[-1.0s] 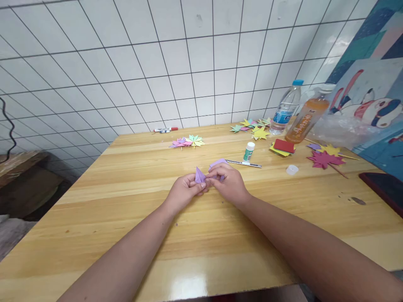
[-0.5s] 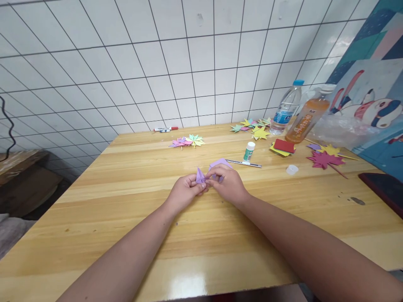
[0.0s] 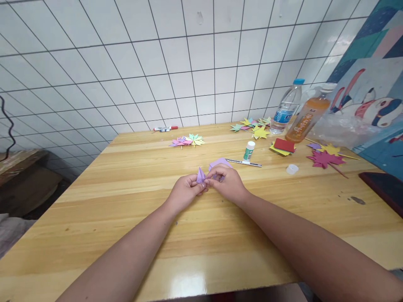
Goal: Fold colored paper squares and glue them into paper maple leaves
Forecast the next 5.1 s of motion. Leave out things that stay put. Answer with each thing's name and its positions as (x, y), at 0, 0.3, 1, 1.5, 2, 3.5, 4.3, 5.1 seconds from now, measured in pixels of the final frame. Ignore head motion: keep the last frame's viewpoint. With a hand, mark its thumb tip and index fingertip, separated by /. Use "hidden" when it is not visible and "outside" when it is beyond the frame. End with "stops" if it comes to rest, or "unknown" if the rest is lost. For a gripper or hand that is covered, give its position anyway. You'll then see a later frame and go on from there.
folded purple paper piece: (201, 176) (200, 176) (202, 177) (203, 176) (204, 178) (206, 180) (207, 184) (204, 183)
left hand: (210, 185)/(210, 182) (209, 181)/(209, 181) (210, 183)/(210, 183) (210, 181)/(211, 183) (210, 181)/(210, 185) (209, 184)/(205, 186) (208, 183)/(204, 182) (204, 177)/(201, 175)
right hand: (206, 180)/(207, 178) (207, 180)/(207, 178) (206, 181)/(209, 180) (207, 179)/(208, 177) (207, 176)/(208, 178) (210, 180)/(205, 174) (213, 178)/(208, 177) (218, 180)/(204, 175)

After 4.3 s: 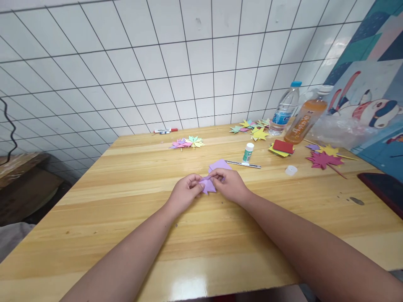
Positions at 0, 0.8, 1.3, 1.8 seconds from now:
left hand: (207, 185)/(204, 184) (204, 179)/(200, 177) (205, 181)/(202, 180) (207, 183)/(202, 182)

